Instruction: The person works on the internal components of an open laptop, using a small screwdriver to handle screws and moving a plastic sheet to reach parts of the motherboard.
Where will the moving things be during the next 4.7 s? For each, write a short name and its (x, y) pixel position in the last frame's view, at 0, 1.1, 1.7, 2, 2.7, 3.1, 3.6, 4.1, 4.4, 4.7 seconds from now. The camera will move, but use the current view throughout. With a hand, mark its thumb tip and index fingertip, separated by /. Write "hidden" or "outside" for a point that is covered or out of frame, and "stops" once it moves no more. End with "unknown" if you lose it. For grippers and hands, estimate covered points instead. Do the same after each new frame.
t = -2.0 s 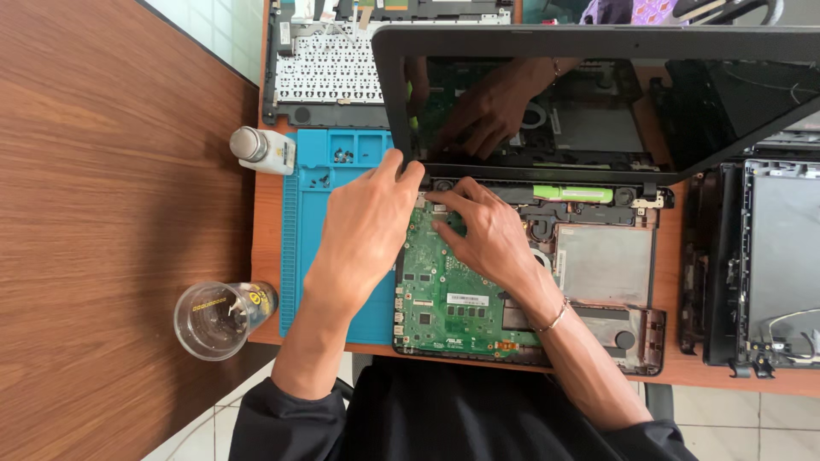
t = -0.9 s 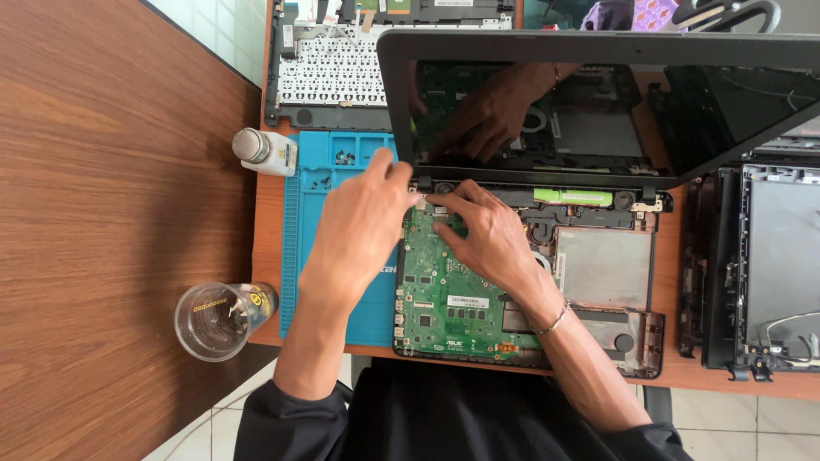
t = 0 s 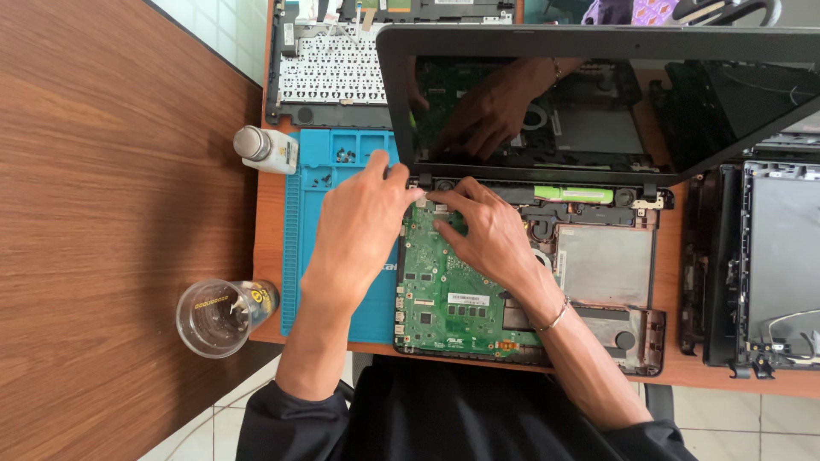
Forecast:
small lime-green screwdriver: hidden (404, 196) (379, 198) (364, 203) (347, 209) (358, 215) (368, 219) (336, 184) stops
left hand: (417, 193)/(394, 186) (393, 207)/(398, 184) (391, 201)/(369, 201) (365, 206)/(349, 208) (349, 212)/(335, 214) (358, 219)/(345, 221) (369, 222)/(354, 223) (326, 192)/(319, 190) stops
right hand: (436, 226)/(432, 196) (437, 225)/(433, 195) (432, 225)/(433, 195) (423, 213)/(429, 199) (423, 203)/(430, 199) (416, 208)/(424, 204) (420, 214)/(424, 205) (397, 212)/(395, 186) (387, 212)/(381, 159) (385, 208)/(377, 158)

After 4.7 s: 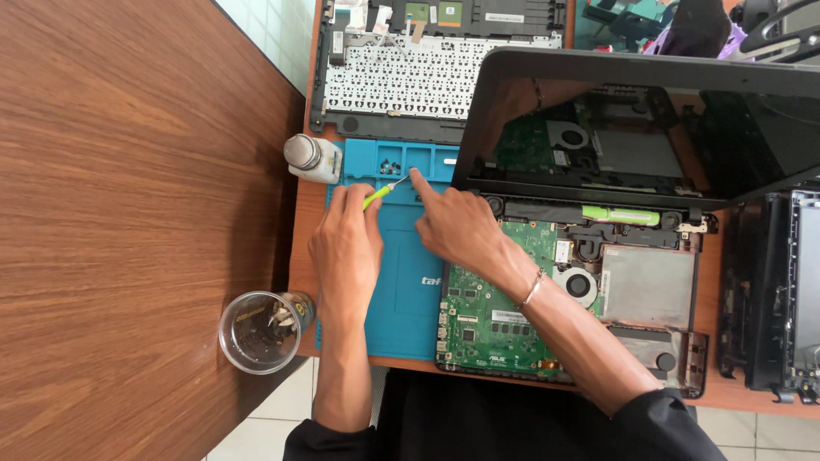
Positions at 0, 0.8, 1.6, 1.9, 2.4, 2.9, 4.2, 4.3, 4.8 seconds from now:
small lime-green screwdriver: (382, 192) (380, 196) (441, 212) (449, 209) hidden hidden hidden hidden hidden
left hand: (376, 200)/(370, 194) (374, 202)/(365, 202) (442, 212)/(429, 215) (449, 209)/(436, 211) (461, 203)/(453, 195) (462, 203)/(456, 195) (463, 198)/(467, 183) (461, 196)/(468, 180) (463, 190)/(465, 183)
right hand: (427, 219)/(420, 168) (433, 216)/(428, 175) (484, 241)/(490, 214) (482, 243)/(485, 212) stops

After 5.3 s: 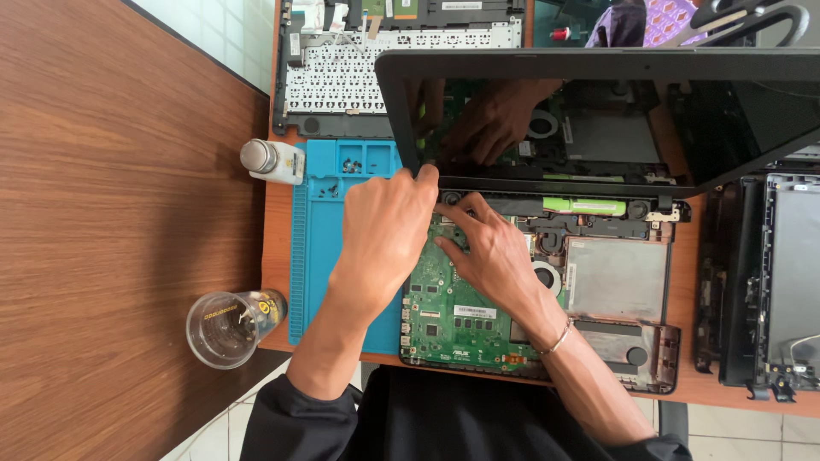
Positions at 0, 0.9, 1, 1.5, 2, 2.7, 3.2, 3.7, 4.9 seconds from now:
left hand: (417, 204)/(420, 183) (410, 200)/(417, 172) (411, 200)/(417, 184) (401, 204)/(410, 183) (412, 198)/(416, 194) (403, 215)/(414, 189) (406, 207)/(413, 194) (416, 210)/(420, 188) (401, 197)/(401, 192)

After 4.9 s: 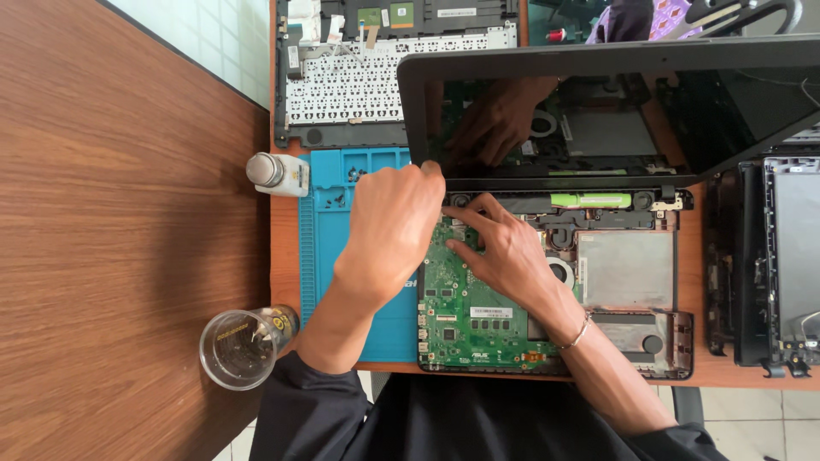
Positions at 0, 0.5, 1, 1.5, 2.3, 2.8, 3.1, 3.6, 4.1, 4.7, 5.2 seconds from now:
left hand: (417, 201)/(418, 196) (415, 201)/(417, 188) (416, 197)/(417, 189) (413, 200)/(415, 185) (415, 199)/(416, 195) (406, 210)/(415, 188) (409, 206)/(419, 180) (408, 213)/(415, 189) (404, 211)/(412, 184) (418, 191)/(404, 195) (376, 172)/(354, 180)

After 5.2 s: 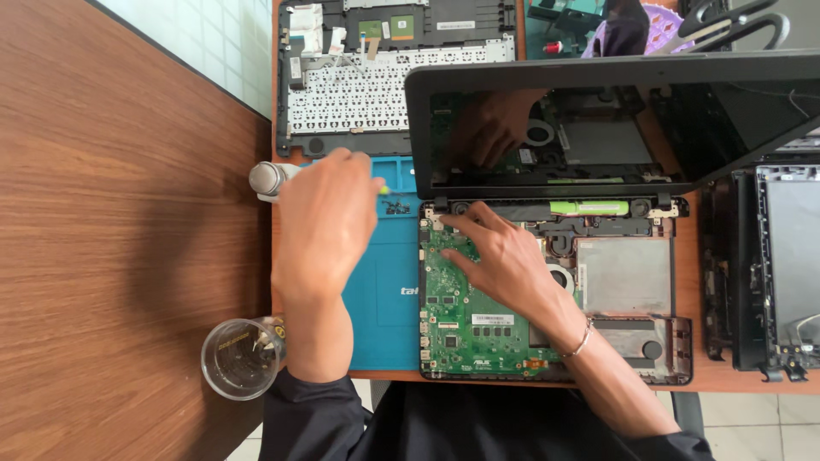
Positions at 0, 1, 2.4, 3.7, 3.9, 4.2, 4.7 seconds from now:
small lime-green screwdriver: (384, 191) (372, 179) (407, 228) hidden hidden hidden hidden
left hand: (380, 182)/(359, 190) (350, 178)/(352, 164) (401, 222)/(386, 226) (423, 251)/(438, 221) (430, 244)/(443, 220) (433, 227)/(437, 216) (426, 233)/(433, 217)
right hand: (440, 251)/(440, 213) (392, 233)/(396, 178) (468, 265)/(468, 231) stops

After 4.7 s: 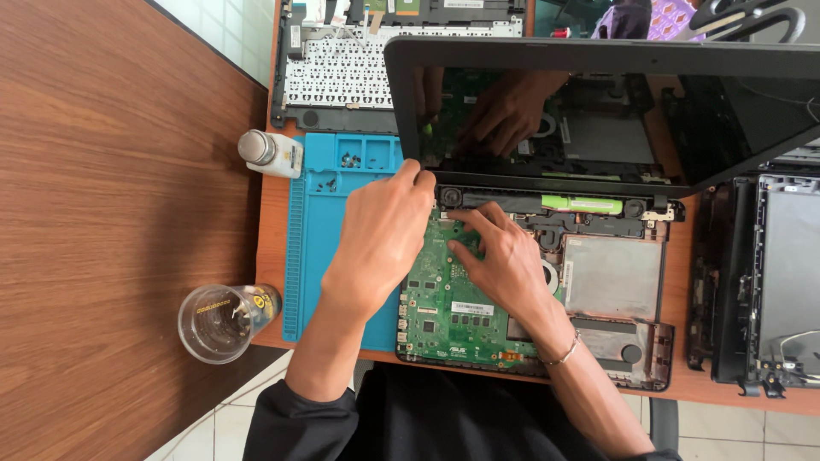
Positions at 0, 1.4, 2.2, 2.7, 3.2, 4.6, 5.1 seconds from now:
left hand: (408, 211)/(416, 195) (412, 209)/(419, 197) (412, 219)/(421, 196) (407, 212)/(417, 195) (409, 216)/(421, 192) (408, 227)/(418, 197) (419, 211)/(407, 205)
right hand: (451, 247)/(452, 217) (452, 248)/(454, 212) (452, 249)/(454, 212) (453, 248)/(453, 212) (454, 249)/(450, 212) (453, 247)/(447, 209) (455, 247)/(441, 203)

